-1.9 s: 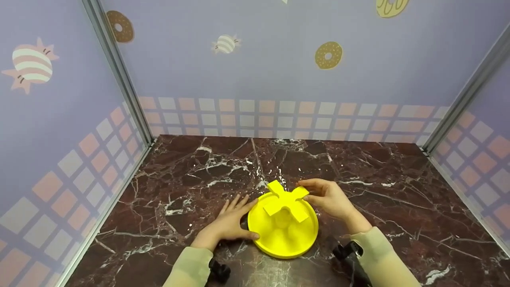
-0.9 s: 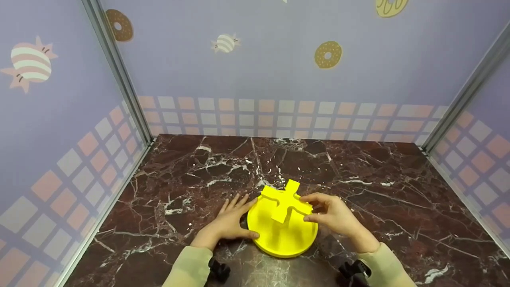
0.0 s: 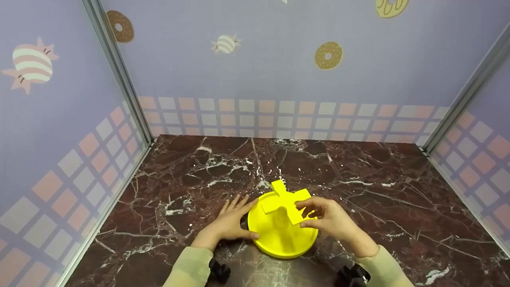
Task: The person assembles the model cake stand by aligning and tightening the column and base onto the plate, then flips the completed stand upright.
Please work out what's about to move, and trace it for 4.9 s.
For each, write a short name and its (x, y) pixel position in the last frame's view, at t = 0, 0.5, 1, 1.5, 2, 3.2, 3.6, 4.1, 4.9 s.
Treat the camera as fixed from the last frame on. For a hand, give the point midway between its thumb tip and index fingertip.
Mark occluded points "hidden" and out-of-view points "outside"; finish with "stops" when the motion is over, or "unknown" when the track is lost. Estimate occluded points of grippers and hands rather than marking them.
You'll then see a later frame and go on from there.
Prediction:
right hand: (295, 211) (306, 191) (298, 193) (299, 199) (297, 205) (302, 200) (299, 186) (297, 189) (299, 196)

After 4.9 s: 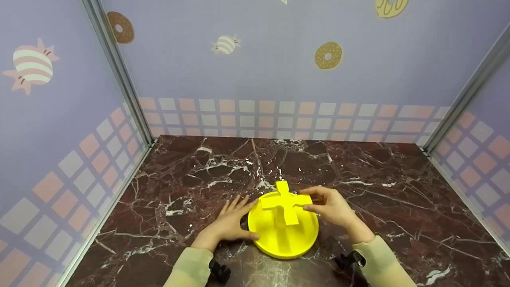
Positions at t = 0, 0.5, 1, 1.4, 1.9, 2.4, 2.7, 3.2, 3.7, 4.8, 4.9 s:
right hand: (299, 197) (297, 203) (297, 209) (295, 212) (297, 208) (305, 189) (299, 190) (297, 196) (297, 201) (295, 211) (295, 212)

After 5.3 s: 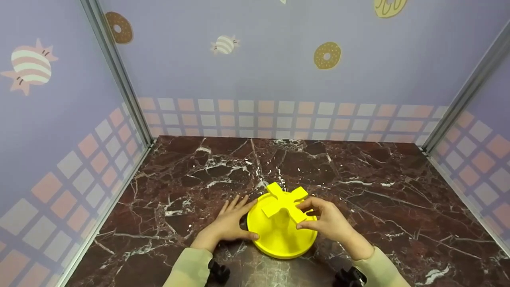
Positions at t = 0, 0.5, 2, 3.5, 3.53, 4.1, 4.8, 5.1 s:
yellow cross-shaped base with column: (285, 202) (285, 202) (285, 201) (285, 201) (285, 201) (284, 201) (287, 188) (290, 176)
yellow round plate: (282, 227) (282, 227) (282, 227) (282, 227) (282, 227) (281, 226) (283, 217) (284, 209)
right hand: (293, 214) (292, 214) (291, 215) (307, 219) (307, 219) (304, 221) (306, 214) (307, 207)

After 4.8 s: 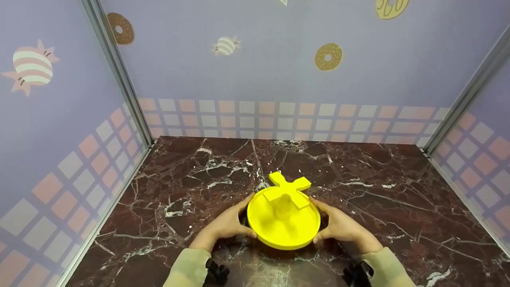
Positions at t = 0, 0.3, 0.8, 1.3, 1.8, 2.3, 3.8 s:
yellow cross-shaped base with column: (288, 189) (291, 178) (290, 164) (285, 164) hidden hidden (274, 228)
yellow round plate: (284, 218) (284, 210) (285, 201) (285, 195) (285, 189) (285, 190) (287, 195)
left hand: (253, 210) (254, 199) (254, 188) (252, 188) (251, 185) (252, 184) (252, 189)
right hand: (307, 215) (308, 208) (309, 202) (311, 200) (309, 198) (314, 193) (315, 193)

